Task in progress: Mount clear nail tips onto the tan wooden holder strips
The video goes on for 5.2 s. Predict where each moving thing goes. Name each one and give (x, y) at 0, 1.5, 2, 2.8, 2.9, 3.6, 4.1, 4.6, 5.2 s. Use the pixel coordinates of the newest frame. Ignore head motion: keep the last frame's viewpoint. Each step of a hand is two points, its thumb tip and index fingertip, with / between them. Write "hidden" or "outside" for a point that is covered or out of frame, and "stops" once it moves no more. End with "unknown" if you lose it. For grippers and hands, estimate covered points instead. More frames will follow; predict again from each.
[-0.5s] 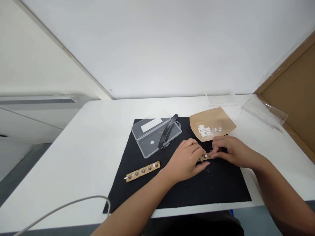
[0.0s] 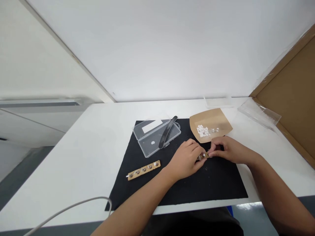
tan wooden holder strip with metal studs: (202, 156) (201, 156) (202, 153) (200, 152) (200, 152) (196, 157) stops
left hand: (206, 159)/(205, 156) (207, 155)/(208, 154) (206, 153)/(207, 151) (208, 154)/(203, 150) (207, 155)/(204, 149) (206, 156)/(208, 155) (203, 155)/(203, 157) (203, 153)/(204, 151) (204, 160)/(203, 159)
right hand: (208, 155)/(212, 155) (209, 159)/(212, 158) (205, 156)/(206, 158) (209, 155)/(212, 163) (209, 155)/(212, 164) (207, 158)/(211, 164) (206, 157)/(205, 158) (207, 156)/(206, 159) (207, 159)/(205, 162)

